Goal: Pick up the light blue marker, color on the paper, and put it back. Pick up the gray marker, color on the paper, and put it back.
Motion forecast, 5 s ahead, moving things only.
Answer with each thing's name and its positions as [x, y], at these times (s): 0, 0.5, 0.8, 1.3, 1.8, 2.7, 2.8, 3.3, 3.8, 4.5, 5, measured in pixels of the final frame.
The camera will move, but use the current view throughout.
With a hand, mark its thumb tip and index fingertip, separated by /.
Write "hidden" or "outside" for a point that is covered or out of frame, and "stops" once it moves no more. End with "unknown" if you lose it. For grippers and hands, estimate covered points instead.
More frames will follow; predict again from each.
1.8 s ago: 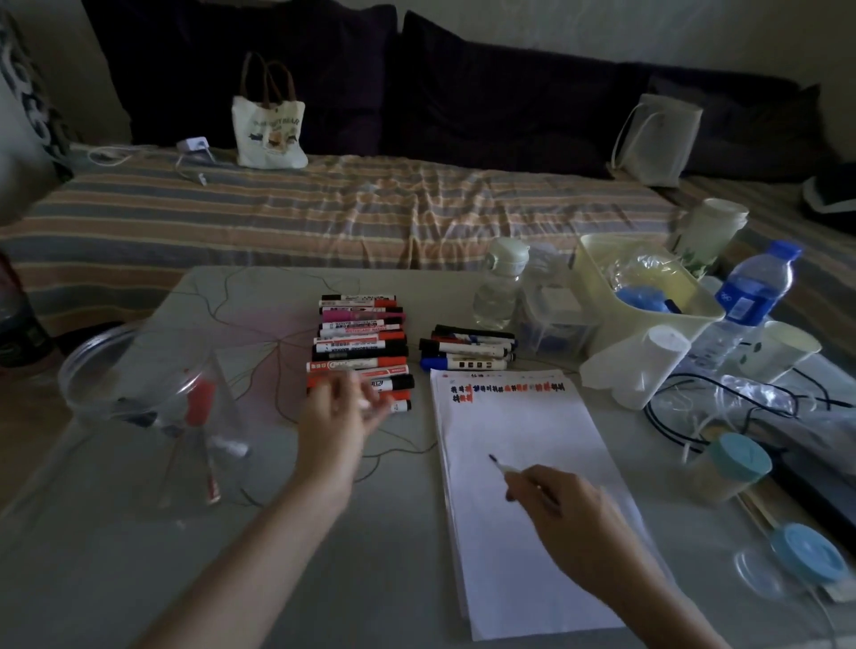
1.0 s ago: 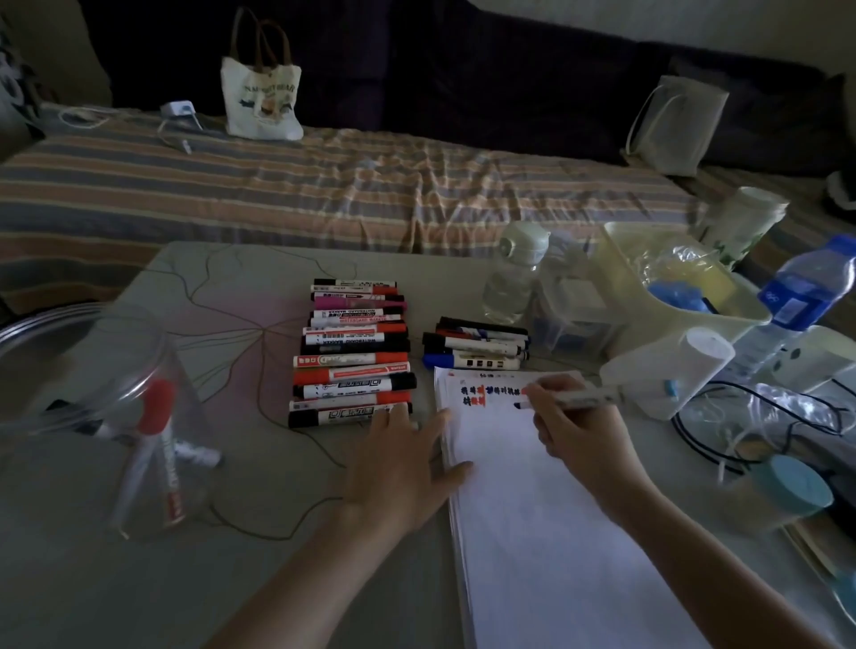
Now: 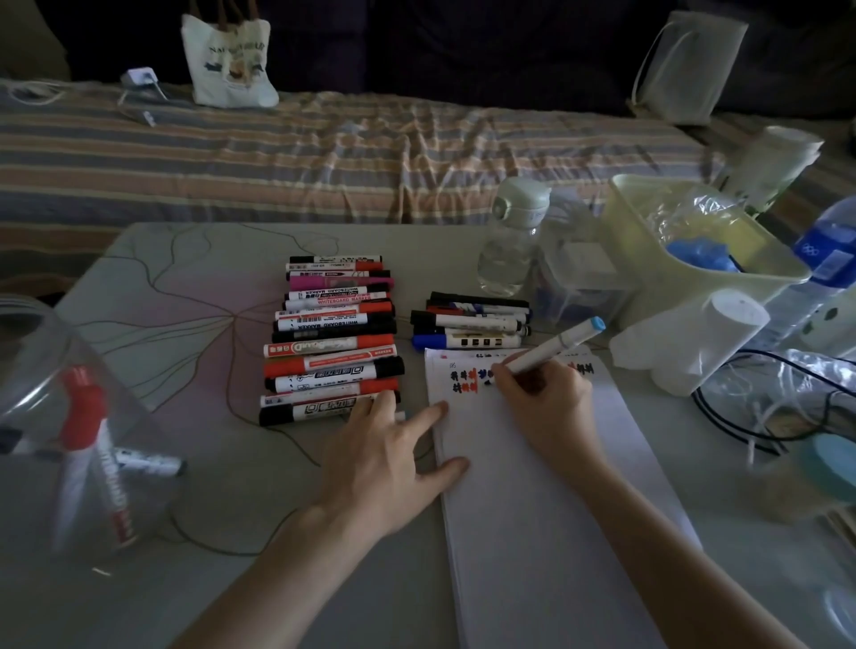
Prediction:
white marker with light blue ends: [548, 349] [547, 354] [549, 353] [602, 312] [610, 453] [536, 483] [535, 476] [465, 439] [489, 300] [451, 308] [470, 309]
light blue marker cap: hidden hidden hidden [410, 428] [395, 449] [405, 461] [408, 456] [374, 425] [446, 295] [421, 305] [422, 306]
gray marker with black ends: [328, 408] [328, 408] [328, 408] [328, 408] [328, 408] [328, 408] [328, 408] [328, 408] [328, 408] [328, 408] [316, 425]
left hand: [470, 455]/[445, 384] [470, 453]/[443, 386] [469, 453]/[443, 387] [416, 427]/[430, 424] [397, 485]/[408, 445] [421, 467]/[405, 461] [424, 466]/[408, 458] [384, 439]/[366, 416] [378, 441]/[379, 433] [313, 426]/[324, 399] [285, 437]/[294, 405]
right hand: [498, 368]/[504, 374] [497, 369]/[503, 374] [499, 366]/[504, 376] [528, 328]/[533, 340] [529, 448]/[510, 457] [464, 506]/[464, 489] [470, 499]/[467, 487] [520, 463]/[507, 452] [513, 303]/[512, 291] [469, 315]/[445, 303] [335, 435]/[343, 412]

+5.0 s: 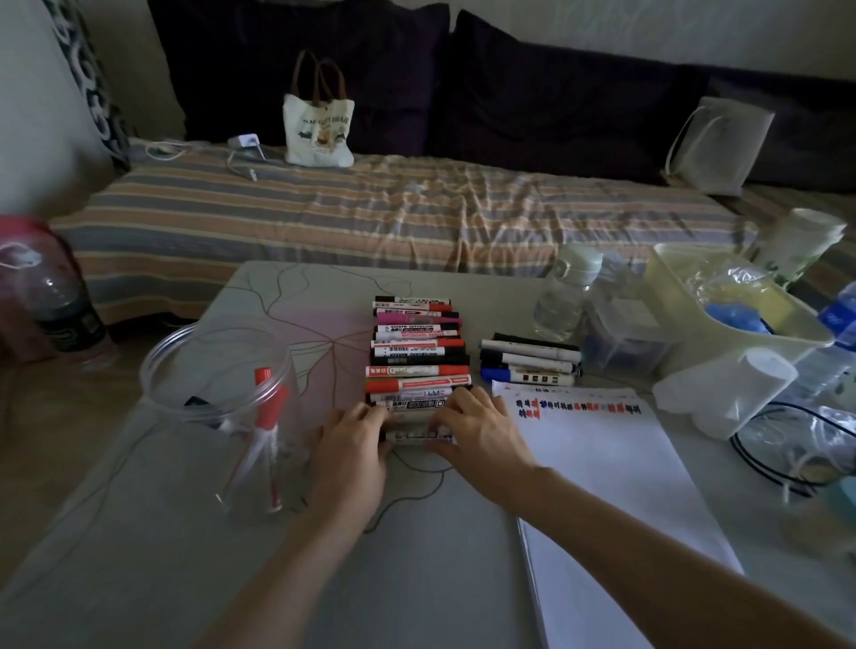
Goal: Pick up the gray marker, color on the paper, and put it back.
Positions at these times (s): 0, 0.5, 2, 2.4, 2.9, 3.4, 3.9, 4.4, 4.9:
gray marker with black ends: [412, 434] [520, 450] [645, 408] [606, 381] [603, 383] [598, 385] [599, 386] [612, 384] [656, 443]
black marker cap: hidden [476, 408] hidden hidden [503, 433] hidden hidden hidden [500, 446]
left hand: [382, 443]/[390, 417] [473, 409]/[481, 400] [545, 473]/[529, 444] [548, 475]/[527, 446] [549, 475]/[529, 445] [549, 475]/[530, 445] [550, 474]/[531, 443] [489, 450]/[505, 427] [491, 436]/[496, 425]
right hand: [424, 444]/[429, 427] [520, 461]/[512, 449] [596, 410]/[587, 420] [556, 392]/[561, 415] [556, 397]/[557, 410] [553, 402]/[557, 413] [554, 402]/[558, 412] [560, 392]/[561, 404] [580, 435]/[575, 435]

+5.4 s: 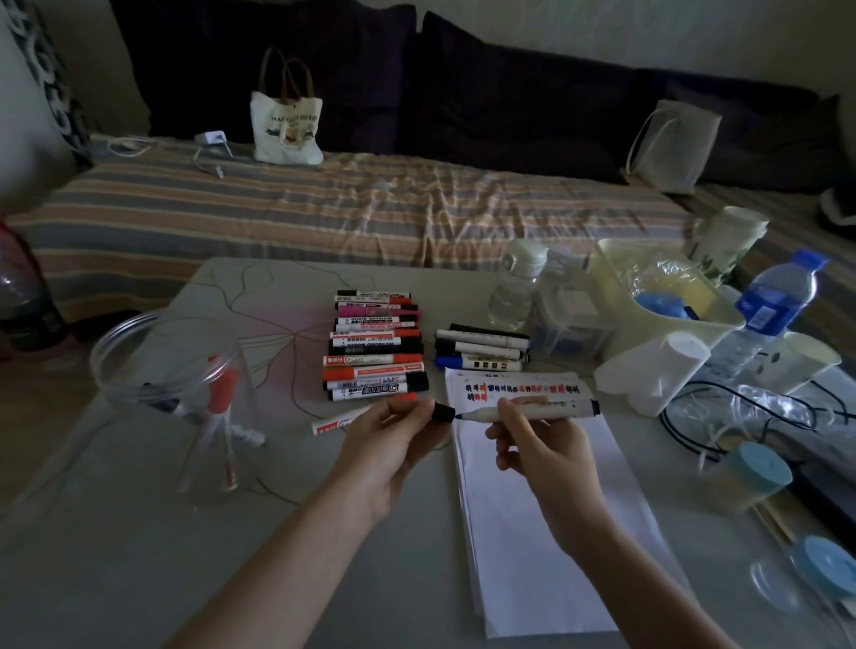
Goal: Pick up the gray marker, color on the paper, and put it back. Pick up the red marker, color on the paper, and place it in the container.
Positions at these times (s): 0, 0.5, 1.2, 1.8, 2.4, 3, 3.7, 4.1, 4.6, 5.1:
gray marker with black ends: [530, 411] [525, 416] [485, 407] [492, 313] [490, 329] stops
black marker cap: [443, 413] [463, 416] [432, 400] [465, 304] [458, 327] stops
red and white marker: [353, 418] [353, 418] [353, 418] [371, 411] [390, 409] [454, 432] [495, 460] [474, 433] [507, 441] [591, 400]
red marker cap: [403, 399] [403, 399] [402, 400] [402, 401] [424, 404] [424, 398] [460, 415] [461, 418] [448, 414] [447, 424]
left hand: [432, 404]/[431, 404] [452, 411]/[454, 403] [425, 401]/[427, 388] [361, 425]/[364, 394] [371, 401]/[378, 391] [437, 406]/[436, 397] [460, 401]/[465, 400] [456, 403]/[462, 400] [464, 411]/[464, 406] [477, 447]/[471, 413]
right hand: [501, 402]/[493, 408] [495, 412]/[492, 413] [531, 399]/[509, 413] [499, 314]/[496, 307] [501, 316]/[492, 318] [460, 448]/[463, 450] [500, 414]/[474, 434] [464, 427]/[456, 451] [503, 439]/[486, 405] [559, 390]/[546, 403]

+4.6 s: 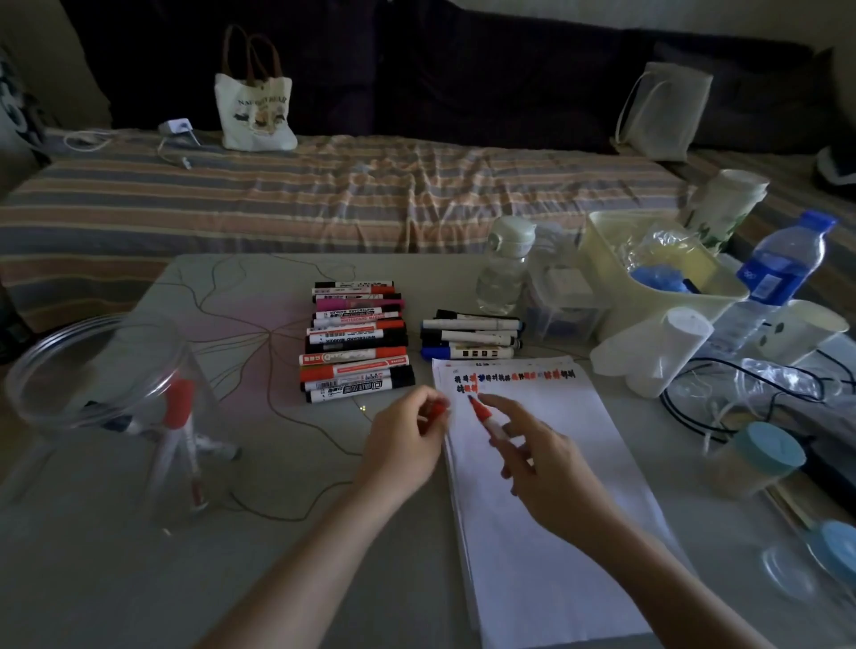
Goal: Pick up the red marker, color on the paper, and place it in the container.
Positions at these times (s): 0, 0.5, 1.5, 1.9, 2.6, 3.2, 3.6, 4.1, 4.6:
red and white marker: [500, 435] [582, 384] [530, 367] [528, 370] [534, 368] [556, 359] [573, 403] [502, 434] [488, 435]
red marker cap: [436, 409] [436, 421] [436, 442] [435, 445] [436, 442] [420, 453] [408, 462] [390, 433] [413, 428]
left hand: [451, 407]/[451, 402] [468, 444]/[461, 406] [473, 451]/[456, 418] [473, 452]/[457, 419] [473, 451]/[456, 418] [425, 437]/[428, 420] [415, 431]/[419, 438] [367, 419]/[376, 433] [387, 416]/[385, 425]
right hand: [495, 435]/[475, 400] [552, 379]/[540, 393] [491, 374]/[498, 395] [490, 377]/[495, 392] [494, 374]/[498, 388] [515, 356]/[511, 368] [526, 390]/[510, 401] [469, 420]/[457, 434] [452, 434]/[446, 435]

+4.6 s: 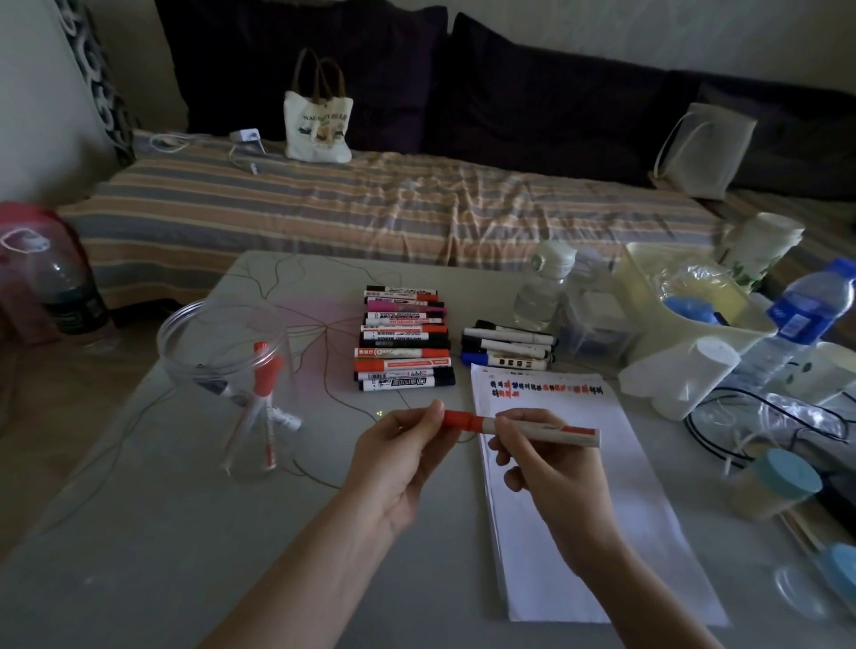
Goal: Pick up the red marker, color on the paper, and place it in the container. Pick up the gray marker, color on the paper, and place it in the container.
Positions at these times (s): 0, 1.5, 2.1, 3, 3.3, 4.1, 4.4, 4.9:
red and white marker: [527, 430] [484, 413] [347, 332] [261, 417] stops
red marker cap: [457, 420] [438, 392] [308, 286] [274, 384] stops
gray marker with black ends and bold print: [405, 381] [405, 381] [405, 381] [405, 381] [405, 381] [472, 381] [537, 416] [555, 476]
black marker cap: [444, 377] [444, 377] [444, 377] [444, 377] [444, 377] [437, 414] [474, 414] [514, 424]
left hand: [441, 403]/[438, 412] [441, 405]/[434, 374] [302, 295]/[279, 286] [387, 411]/[392, 397] [399, 436]/[391, 408] [412, 395]/[414, 404] [479, 408]/[477, 410] [514, 405]/[521, 400]
right hand: [500, 423]/[494, 423] [529, 429]/[509, 430] [360, 375]/[370, 366] [445, 411]/[435, 401] [443, 392]/[432, 369] [458, 384]/[461, 392] [518, 417]/[512, 416] [530, 427]/[510, 452]

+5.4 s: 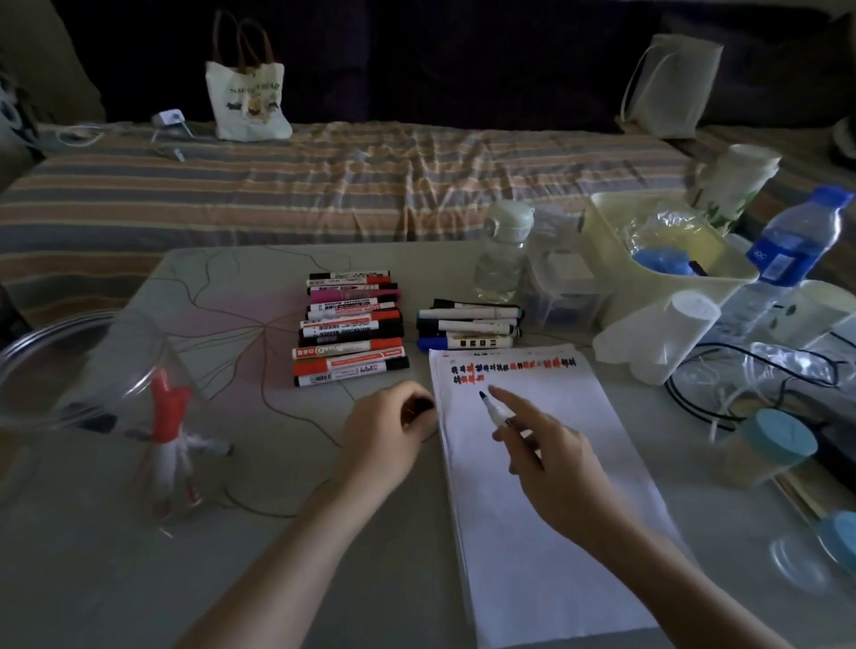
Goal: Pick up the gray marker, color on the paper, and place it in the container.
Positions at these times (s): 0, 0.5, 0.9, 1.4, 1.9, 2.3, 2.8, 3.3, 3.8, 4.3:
gray marker with black ends and bold print: [506, 424] [545, 337] [531, 316] [531, 345] [526, 345] [524, 348] [530, 347] [544, 347] [582, 441] [514, 468]
black marker cap: hidden hidden hidden hidden hidden hidden hidden [425, 424] [409, 410] [380, 415]
left hand: [438, 413]/[437, 406] [479, 445]/[467, 396] [478, 455]/[465, 405] [479, 457]/[466, 410] [479, 459]/[467, 412] [479, 458]/[466, 412] [479, 458]/[467, 412] [431, 435]/[422, 414] [410, 432]/[412, 402] [380, 424]/[393, 400]
right hand: [502, 423]/[483, 388] [541, 383]/[527, 382] [508, 338]/[507, 362] [498, 360]/[504, 376] [495, 365]/[500, 373] [495, 367]/[500, 375] [499, 364]/[504, 373] [506, 354]/[508, 367] [522, 405]/[508, 400] [464, 409]/[456, 410]

